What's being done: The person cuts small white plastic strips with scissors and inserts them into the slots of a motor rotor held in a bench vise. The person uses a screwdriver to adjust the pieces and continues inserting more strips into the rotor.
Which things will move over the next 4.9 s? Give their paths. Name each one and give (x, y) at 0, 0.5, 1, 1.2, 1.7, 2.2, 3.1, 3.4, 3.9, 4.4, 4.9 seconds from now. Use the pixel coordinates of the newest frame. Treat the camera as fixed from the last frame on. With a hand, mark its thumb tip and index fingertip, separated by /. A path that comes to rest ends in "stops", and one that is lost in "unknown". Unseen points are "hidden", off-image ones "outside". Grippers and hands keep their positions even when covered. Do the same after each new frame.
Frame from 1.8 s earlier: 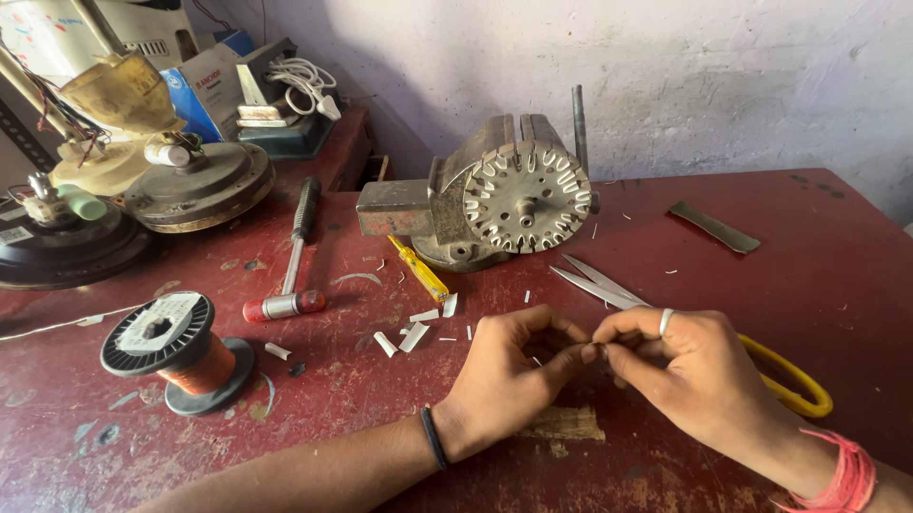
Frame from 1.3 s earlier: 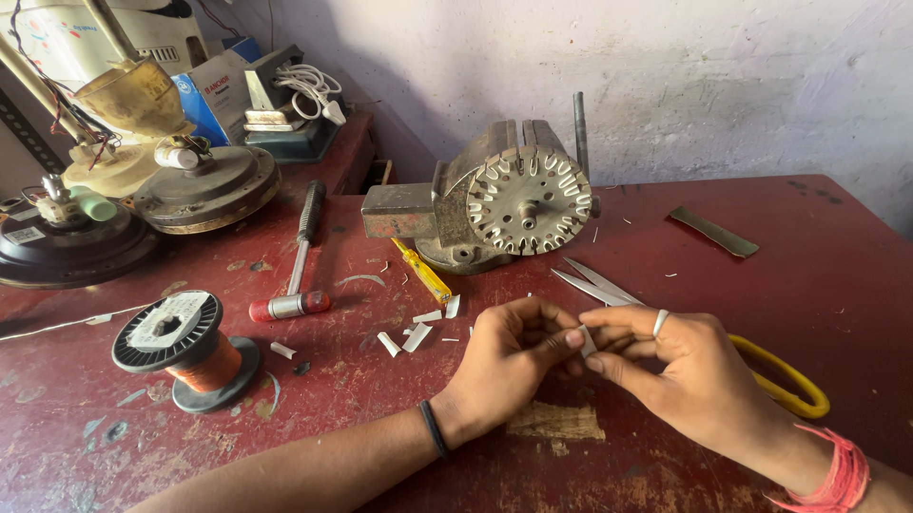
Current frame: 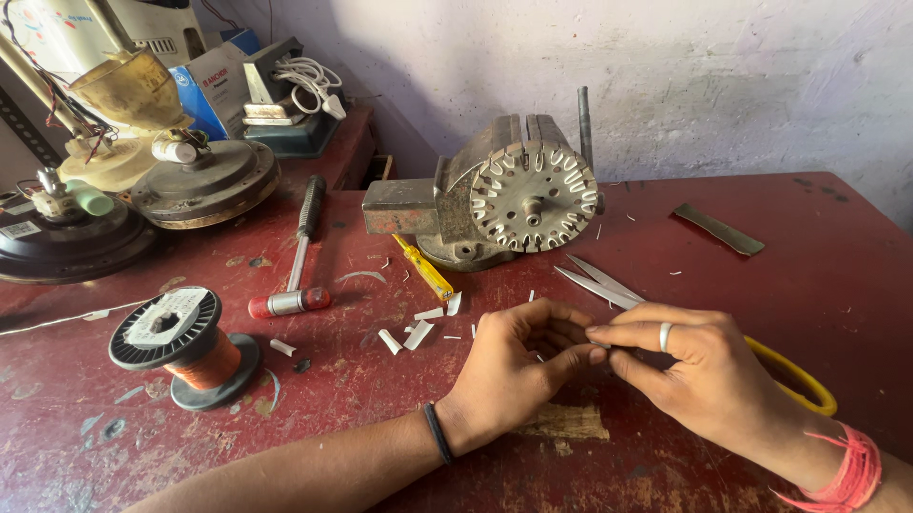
small white plastic strip: (599, 346) (601, 341) (606, 342) (602, 337) (599, 332) (597, 336) (599, 339) (597, 342) (600, 351) (601, 346) (589, 365)
left hand: (595, 355)/(592, 333) (598, 352)/(597, 325) (599, 349)/(601, 330) (598, 343)/(599, 325) (589, 334)/(594, 315) (593, 340)/(603, 325) (592, 343)/(596, 324) (587, 354)/(589, 320) (590, 362)/(586, 310) (591, 364)/(589, 331) (586, 382)/(582, 352)
right hand: (611, 357)/(592, 330) (614, 347)/(600, 325) (617, 346)/(605, 329) (616, 346)/(603, 327) (611, 345)/(604, 320) (608, 349)/(601, 328) (607, 359)/(602, 324) (600, 367)/(590, 315) (611, 350)/(605, 340) (612, 359)/(597, 330) (612, 368)/(598, 350)

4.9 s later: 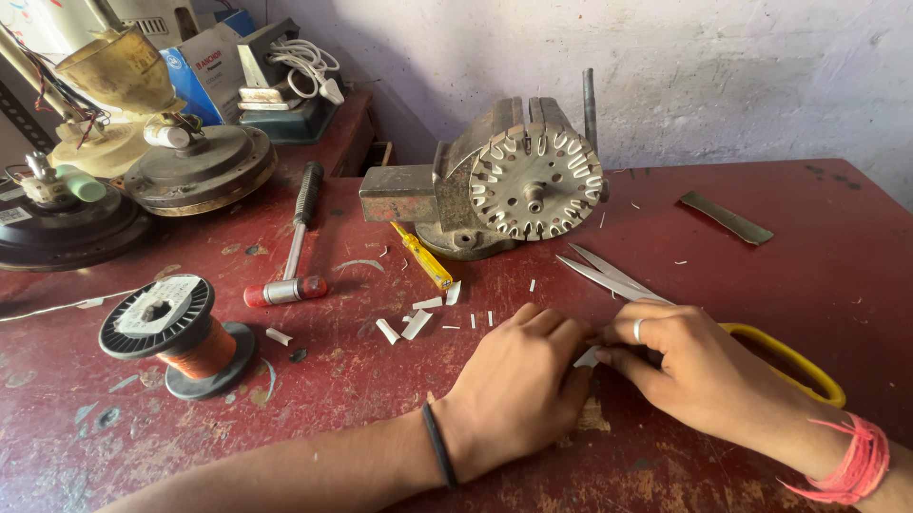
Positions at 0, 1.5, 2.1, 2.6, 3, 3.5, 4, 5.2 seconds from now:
yellow-handled scissors: (695, 322) (678, 287) (706, 294) (740, 303) (706, 295) (723, 307) (722, 329) (762, 312)
small white plastic strip: (588, 356) (595, 310) (595, 310) (591, 304) (601, 323) (603, 327) (624, 334) (603, 311)
small white plastic strip: (452, 294) (525, 306) (584, 326) (560, 351) (560, 351) (560, 351) (560, 351) hidden
left hand: (585, 374)/(581, 343) (523, 296)/(520, 307) (584, 328)/(573, 330) (583, 301)/(579, 309) (596, 325)/(584, 311) (627, 366)/(626, 332) (683, 466)/(658, 379) (626, 411)/(617, 335)
right hand: (612, 360)/(598, 341) (640, 294)/(636, 259) (678, 306)/(677, 258) (645, 331)/(618, 311) (671, 300)/(653, 258) (667, 319)/(659, 246) (695, 348)/(704, 320) (680, 319)/(654, 293)

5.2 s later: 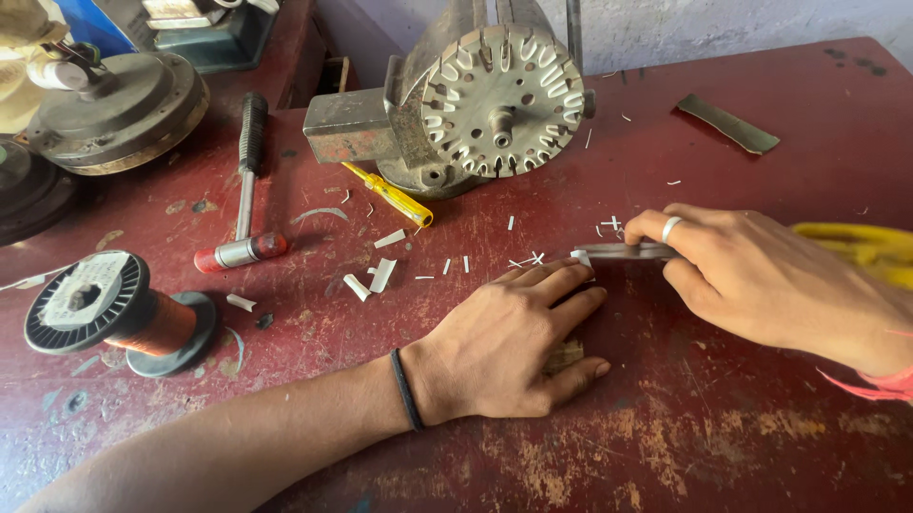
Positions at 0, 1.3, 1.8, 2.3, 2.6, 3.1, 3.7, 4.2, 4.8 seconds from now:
yellow-handled scissors: (749, 254) (739, 238) (726, 237) (754, 241) (739, 247) (730, 255) (773, 276) (739, 243) (770, 252)
left hand: (599, 373)/(593, 290) (578, 371)/(574, 287) (574, 362)/(571, 280) (580, 381)/(574, 288) (578, 373)/(572, 286) (580, 366)/(577, 284) (592, 391)/(584, 296) (583, 386)/(572, 295) (586, 396)/(580, 310)
right hand: (662, 264)/(636, 234) (606, 270)/(631, 247) (601, 263)/(631, 248) (607, 260)/(633, 239) (616, 276)/(637, 257) (625, 274)/(631, 263) (606, 278)/(637, 263) (607, 264)/(631, 252) (604, 254)/(628, 238)

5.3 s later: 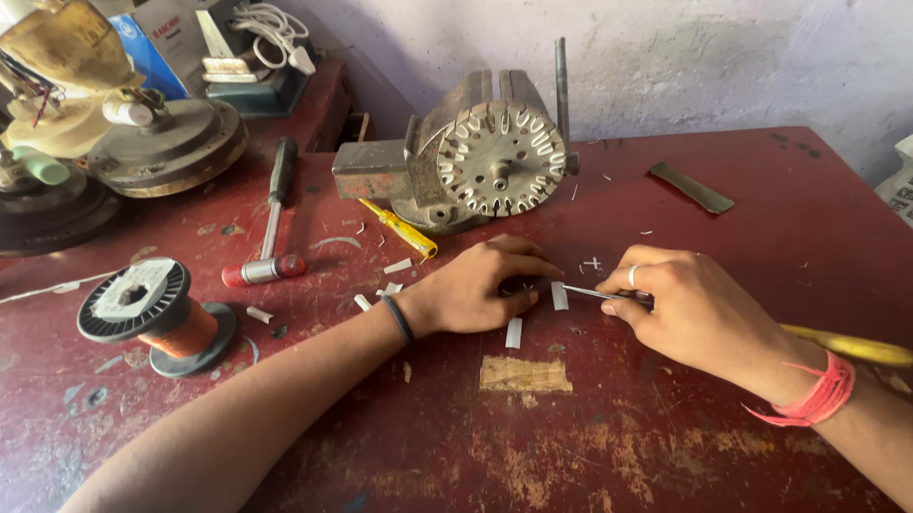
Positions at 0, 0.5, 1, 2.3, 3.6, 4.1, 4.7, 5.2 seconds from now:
yellow-handled scissors: (728, 322) (703, 304) (688, 307) (687, 314) (687, 311) (698, 310) stops
small white plastic strip: (559, 295) (556, 297) (553, 293) (555, 295) (555, 294) (533, 302) (531, 302) (529, 294)
left hand: (530, 300)/(556, 277) (526, 304)/(555, 283) (514, 304)/(547, 270) (525, 319)/(550, 272) (526, 322)/(548, 270) (522, 313)/(539, 263) (526, 306)/(540, 286) (529, 298)/(538, 280)
right hand: (602, 310)/(601, 290) (598, 309)/(585, 288) (601, 311)/(584, 290) (599, 321)/(582, 301) (600, 323)/(584, 308) (603, 315)/(584, 295) stops

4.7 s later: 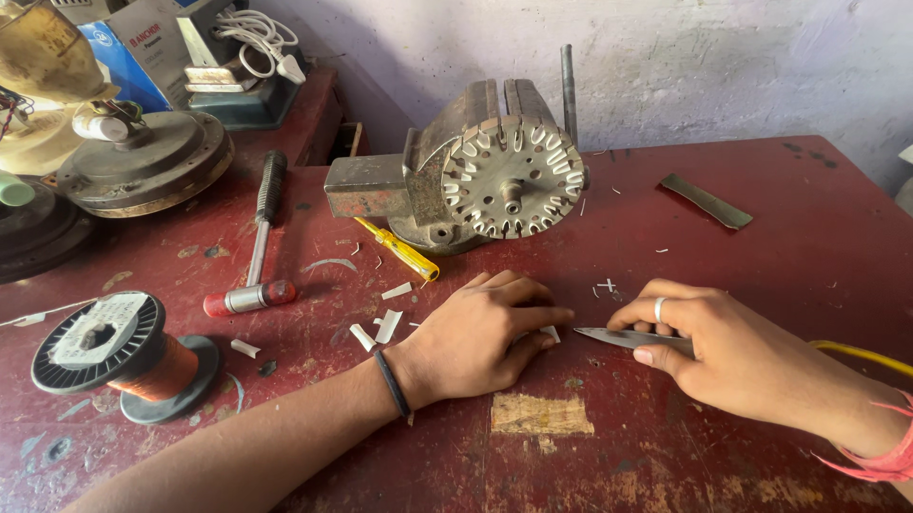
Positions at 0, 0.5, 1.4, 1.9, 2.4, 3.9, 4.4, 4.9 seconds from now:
yellow-handled scissors: (742, 355) (746, 357) (740, 352) (733, 366) (734, 366) (725, 294) (761, 316) (751, 335)
small white plastic strip: (549, 333) (547, 325) (559, 307) (568, 309) (571, 325) stops
left hand: (548, 345)/(563, 320) (551, 335)/(561, 314) (587, 407)/(574, 335) (596, 427)/(569, 331) (601, 439)/(577, 353) (604, 482)/(598, 370) stops
right hand: (626, 356)/(611, 330) (626, 355)/(611, 330) (653, 339)/(614, 306) (656, 347)/(596, 306) (659, 357)/(598, 335) (642, 334)/(617, 319) (657, 353)/(638, 340) (679, 368)/(650, 339)

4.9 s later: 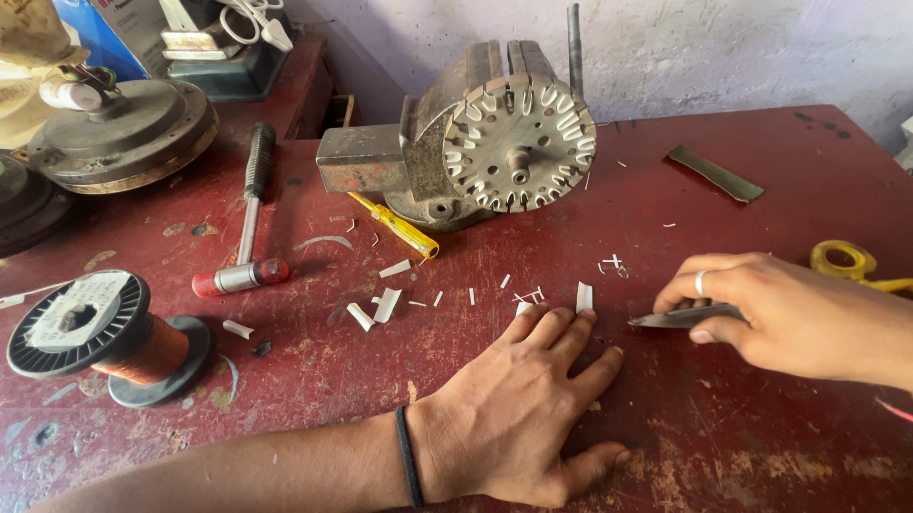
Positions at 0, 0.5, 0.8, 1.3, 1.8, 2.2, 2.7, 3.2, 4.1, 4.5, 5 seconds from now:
yellow-handled scissors: (763, 308) (747, 298) (741, 296) (722, 288) (782, 305) (756, 309) (773, 308) (788, 300) (760, 300) stops
yellow screwdriver: (397, 225) (397, 225) (397, 225) (397, 225) (397, 225) (397, 225) (397, 225) (397, 225) (400, 241) (827, 224) (761, 217)
left hand: (616, 463)/(605, 349) (614, 465)/(600, 350) (612, 460)/(592, 353) (597, 451)/(581, 341) (607, 462)/(582, 352) (602, 443)/(567, 355) (614, 449)/(576, 369) (605, 388)/(577, 366) (576, 393)/(580, 350) (592, 364)/(588, 343) (586, 366)/(591, 340)
right hand: (687, 341)/(657, 313) (635, 320)/(621, 302) (644, 309)/(621, 300) (638, 300)/(617, 280) (652, 292)/(643, 278) (657, 314)/(624, 295) (648, 288)/(628, 277) (662, 253)/(647, 241) (430, 280)/(424, 276) (841, 180)/(844, 174) (735, 249)/(730, 251)

